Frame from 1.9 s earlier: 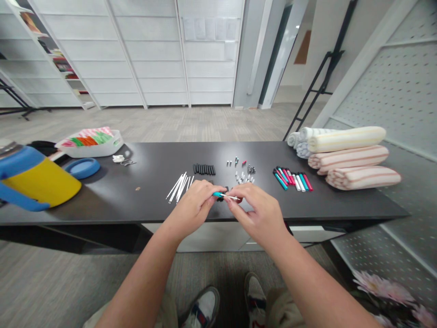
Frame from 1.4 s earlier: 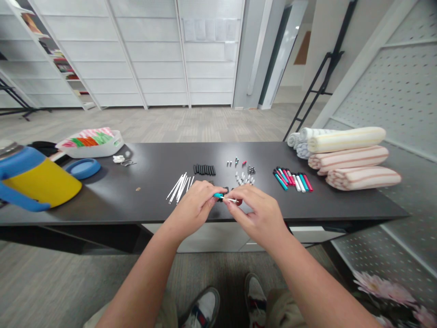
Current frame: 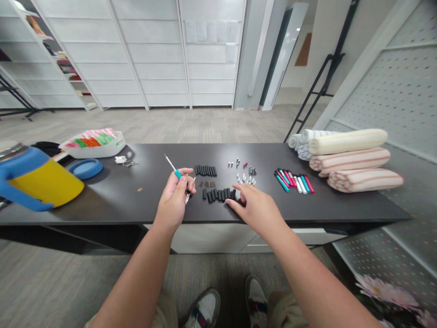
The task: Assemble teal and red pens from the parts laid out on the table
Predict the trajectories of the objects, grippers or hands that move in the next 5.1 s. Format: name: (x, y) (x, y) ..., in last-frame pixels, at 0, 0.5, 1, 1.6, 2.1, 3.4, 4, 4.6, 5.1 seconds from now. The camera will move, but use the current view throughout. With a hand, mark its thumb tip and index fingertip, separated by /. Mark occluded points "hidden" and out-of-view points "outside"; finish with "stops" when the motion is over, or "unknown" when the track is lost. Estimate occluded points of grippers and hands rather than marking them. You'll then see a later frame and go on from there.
teal pen barrel: (179, 176) (169, 180) (148, 174) (185, 165) (192, 162) (209, 190) hidden hidden (215, 198)
white ink refill: (170, 163) (160, 163) (144, 163) (191, 157) (198, 157) (212, 176) (221, 190) (224, 193) hidden
black pen front tube: hidden hidden hidden hidden hidden (231, 185) (239, 185) (237, 192) (228, 198)
left hand: (185, 177)/(190, 173) (168, 174)/(179, 177) (160, 172)/(157, 185) (193, 169)/(190, 173) (196, 169)/(190, 168) (230, 187)/(226, 192) (216, 194)/(217, 197) (215, 198)/(211, 204) (216, 203)/(215, 205)
right hand: (229, 200)/(233, 189) (231, 199)/(234, 192) (231, 200)/(234, 193) (229, 199)/(234, 190) (231, 196)/(234, 189) (234, 192)/(228, 187) (238, 189)/(236, 188) (233, 196)/(231, 194) (226, 203)/(223, 200)

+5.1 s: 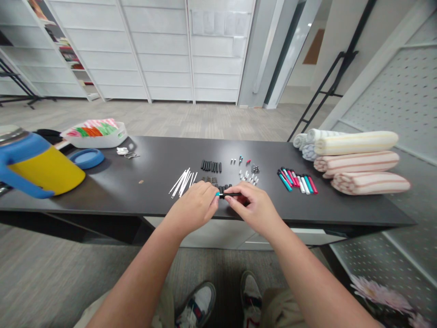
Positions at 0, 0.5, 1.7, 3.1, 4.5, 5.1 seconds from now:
left hand: (217, 199)/(217, 201) (219, 200)/(223, 197) (218, 198)/(222, 189) stops

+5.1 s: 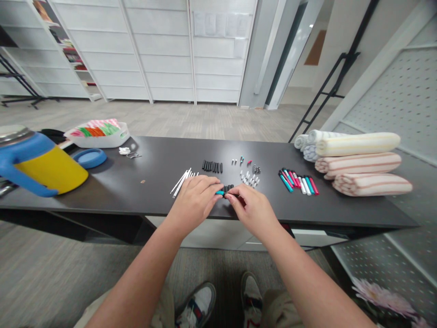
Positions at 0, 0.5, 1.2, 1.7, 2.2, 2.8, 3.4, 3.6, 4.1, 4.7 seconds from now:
teal pen barrel: (219, 193) (216, 191) (219, 193) (207, 181) (184, 174) (169, 173) (198, 175) (199, 175) (200, 174) (215, 195)
black pen front tube: (227, 194) (228, 194) (230, 194) (212, 174) (174, 155) (175, 160) (204, 171) (205, 171) (205, 170) (224, 185)
left hand: (218, 197)/(222, 191) (217, 193)/(219, 187) (217, 195)/(220, 193) (207, 185)/(209, 182) (182, 166)/(183, 163) (184, 171)/(181, 174) (202, 177)/(197, 182) (203, 177)/(198, 182) (203, 176)/(200, 181) (229, 193)/(224, 202)
right hand: (229, 197)/(228, 199) (229, 196)/(229, 199) (229, 197)/(229, 199) (230, 195)/(233, 185) (231, 194)/(231, 193) (232, 194)/(230, 197) (232, 194)/(230, 197) (232, 194)/(230, 197) (232, 194)/(230, 196) (234, 192)/(232, 193)

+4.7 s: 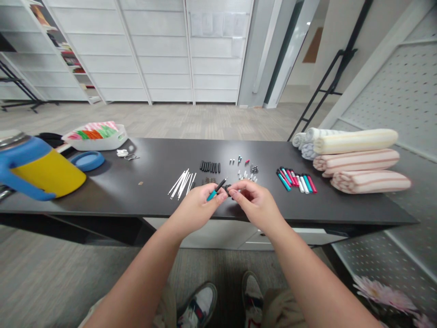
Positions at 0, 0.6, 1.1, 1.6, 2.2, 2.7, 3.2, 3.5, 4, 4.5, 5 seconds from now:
teal pen barrel: (212, 195) (212, 196) (211, 196) (216, 200) (220, 201) (220, 201) (220, 201) (220, 201) (220, 202) (220, 202) (218, 199)
black pen front tube: (221, 185) (218, 185) (217, 184) (225, 191) (230, 193) (230, 193) (231, 193) (231, 193) (230, 194) (231, 194) (227, 189)
small metal spring: (227, 189) (231, 191) (234, 189) (245, 182) (242, 183) (241, 185) (241, 186) (239, 187) (239, 187) (239, 187) (232, 184)
left hand: (226, 193)/(222, 202) (227, 195)/(223, 202) (227, 195)/(224, 202) (231, 202)/(225, 209) (234, 203)/(229, 210) (234, 204)/(229, 210) (234, 204)/(229, 210) (234, 204)/(228, 210) (234, 204)/(228, 210) (234, 205)/(228, 211) (231, 197)/(228, 204)
right hand: (231, 192)/(229, 193) (232, 193)/(233, 196) (237, 189)/(238, 192) (249, 180)/(248, 182) (246, 182)/(245, 184) (246, 184)/(245, 185) (246, 184)/(246, 186) (243, 187)/(242, 189) (243, 187)/(242, 187) (243, 188)/(240, 187) (251, 182)/(250, 184)

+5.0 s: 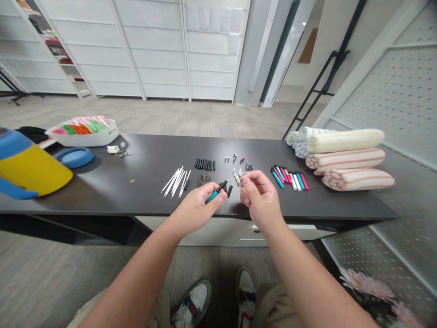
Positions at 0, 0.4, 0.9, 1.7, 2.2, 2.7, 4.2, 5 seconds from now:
teal pen barrel: (212, 197) (200, 196) (193, 177) (189, 184) (188, 183) (189, 182) (190, 184) (201, 194)
black pen front tube: (221, 187) (205, 175) (193, 168) (187, 174) (185, 172) (187, 171) (188, 173) (202, 173)
small metal spring: (227, 181) (206, 168) (193, 163) (185, 165) (183, 163) (185, 162) (186, 162) hidden
left hand: (225, 195)/(222, 201) (208, 179)/(213, 182) (197, 173)/(199, 178) (186, 167)/(194, 176) (184, 166)/(195, 174) (187, 166)/(196, 171) (188, 167)/(198, 173) (205, 178)/(211, 185)
right hand: (245, 180)/(244, 181) (235, 182)/(236, 188) stops

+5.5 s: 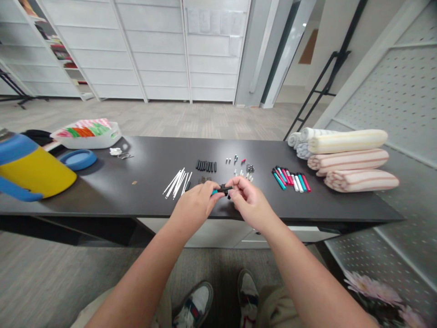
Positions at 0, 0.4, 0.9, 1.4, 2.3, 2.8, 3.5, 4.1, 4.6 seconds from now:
teal pen barrel: (215, 192) (217, 194) (214, 194) (216, 196) (216, 197) (215, 196) (216, 194) (200, 185) (204, 191)
white ink refill: hidden hidden hidden hidden hidden hidden (222, 191) (208, 175) (214, 179)
black pen front tube: (225, 190) (224, 194) (222, 194) (222, 195) (223, 195) (223, 195) (230, 189) (232, 184) (223, 188)
left hand: (223, 197)/(222, 192) (220, 200)/(218, 200) (219, 201)/(218, 197) (220, 202)/(216, 200) (219, 202)/(215, 198) (219, 201)/(216, 197) (218, 197)/(217, 195) (209, 183)/(211, 185) (219, 191)/(218, 193)
right hand: (230, 191)/(228, 189) (223, 192)/(225, 196) (226, 193)/(227, 199) (225, 196)/(225, 200) (225, 195)/(226, 201) (226, 193)/(230, 205) (233, 187)/(234, 194) (231, 185)/(230, 188) (223, 189)/(222, 194)

